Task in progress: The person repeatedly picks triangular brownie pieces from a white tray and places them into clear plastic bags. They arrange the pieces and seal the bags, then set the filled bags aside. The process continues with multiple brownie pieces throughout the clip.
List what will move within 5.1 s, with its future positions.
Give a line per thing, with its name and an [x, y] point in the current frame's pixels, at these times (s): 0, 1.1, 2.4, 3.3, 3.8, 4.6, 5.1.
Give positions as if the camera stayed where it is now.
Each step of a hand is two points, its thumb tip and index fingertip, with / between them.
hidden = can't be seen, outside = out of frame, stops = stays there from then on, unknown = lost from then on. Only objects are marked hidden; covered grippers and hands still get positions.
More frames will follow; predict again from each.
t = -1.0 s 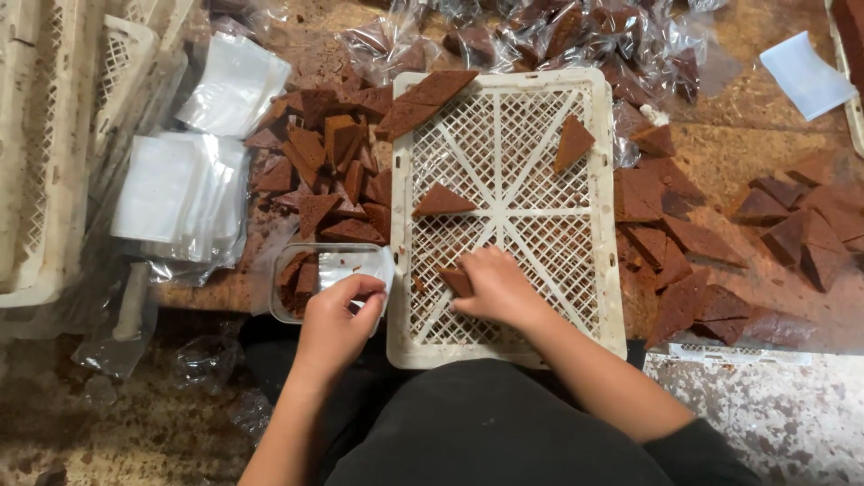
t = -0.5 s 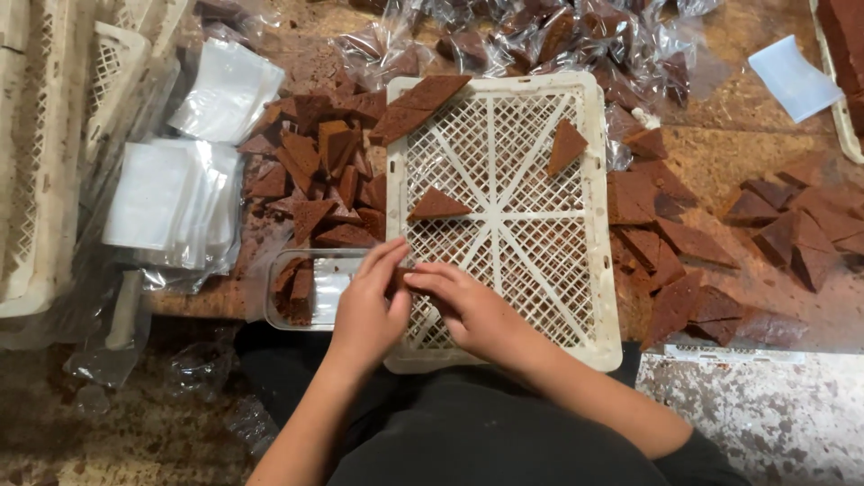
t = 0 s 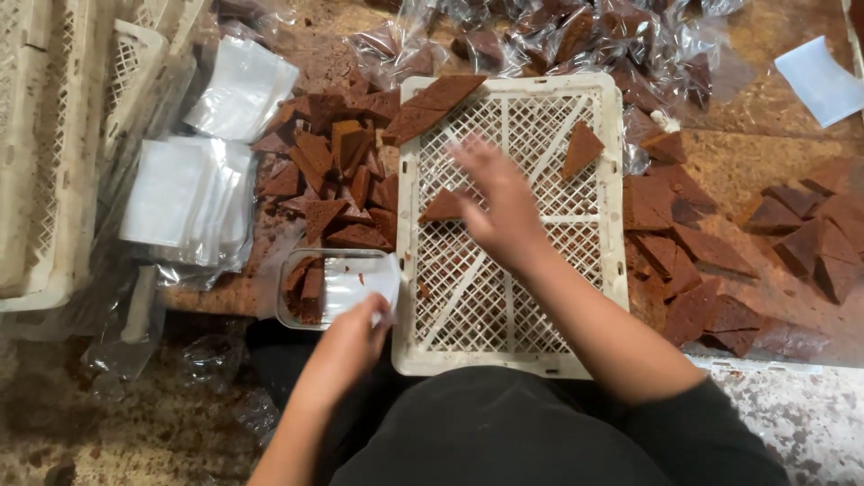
triangular brownie piece: [440, 207] [402, 294] hidden hidden hidden hidden hidden
triangular brownie piece: [581, 149] [581, 149] [508, 277] [469, 262] hidden hidden hidden
triangular brownie piece: [458, 88] [458, 88] [458, 88] [458, 88] [458, 88] [483, 241] [472, 278]
triangular brownie piece: [432, 105] [432, 105] [432, 105] [432, 105] [432, 105] [496, 256] [449, 311]
clear plastic bag: [379, 288] [403, 292] hidden hidden hidden hidden hidden
clear plastic bag: hidden hidden [386, 273] [456, 257] hidden hidden hidden
clear plastic bag: hidden hidden hidden hidden [378, 282] [405, 276] [440, 303]
left hand: [387, 325]/[388, 313] [402, 309]/[422, 269] [405, 304]/[407, 290] [458, 325]/[487, 277] [393, 307]/[384, 309] [419, 313]/[423, 302] [434, 320]/[452, 280]
right hand: [464, 194]/[445, 150] [435, 316]/[414, 302] [487, 304]/[512, 246] [478, 290]/[477, 265] [453, 143]/[424, 102] [492, 259]/[487, 275] [468, 332]/[447, 307]

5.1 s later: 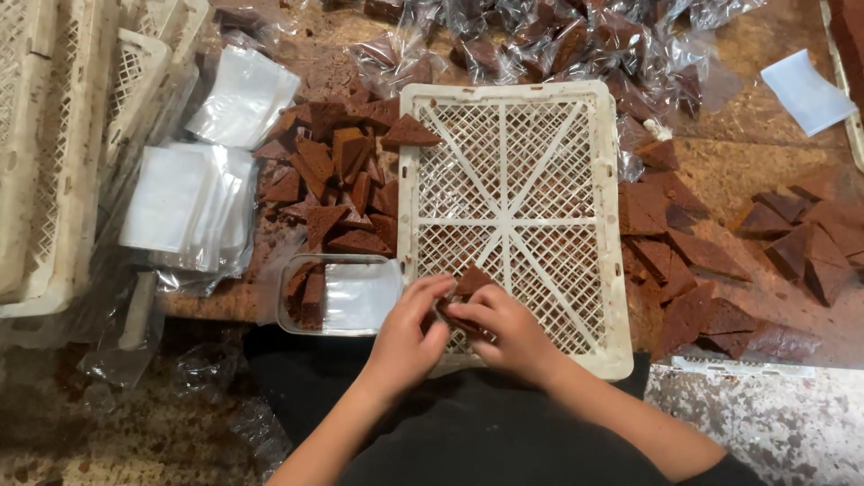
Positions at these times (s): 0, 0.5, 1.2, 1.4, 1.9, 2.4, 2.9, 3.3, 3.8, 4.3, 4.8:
triangular brownie piece: [474, 281] [474, 281] [455, 281] [488, 262] hidden hidden hidden hidden hidden hidden hidden
triangular brownie piece: [452, 313] [429, 338] [429, 338] [429, 338] [422, 329] [430, 306] hidden hidden hidden hidden hidden
triangular brownie piece: [409, 132] [409, 132] [409, 132] [409, 132] [409, 132] [409, 132] [409, 132] [398, 133] [394, 128] [439, 248] [446, 301]
clear plastic bag: [443, 305] [391, 284] [449, 278] [484, 277] hidden hidden hidden hidden hidden hidden hidden
clear plastic bag: hidden hidden hidden hidden [382, 286] [424, 297] hidden hidden hidden hidden hidden
clear plastic bag: hidden hidden hidden hidden hidden hidden [380, 289] [375, 292] [372, 290] [384, 288] [432, 297]
left hand: [437, 322]/[454, 282] [389, 306]/[388, 255] [446, 338]/[471, 292] [427, 325]/[440, 299] [390, 317]/[390, 308] [413, 315]/[429, 269] [388, 326]/[385, 330] [372, 325]/[382, 318] [377, 320]/[384, 298] [381, 319]/[395, 278] [425, 316]/[431, 273]
right hand: [469, 335]/[449, 309] [492, 259]/[497, 239] [464, 315]/[465, 284] [504, 282]/[472, 264] [432, 354]/[428, 313] [438, 330]/[421, 297] [430, 161]/[411, 126] [409, 167]/[401, 151] [411, 128]/[408, 145] [455, 254]/[451, 241] [464, 300]/[464, 293]

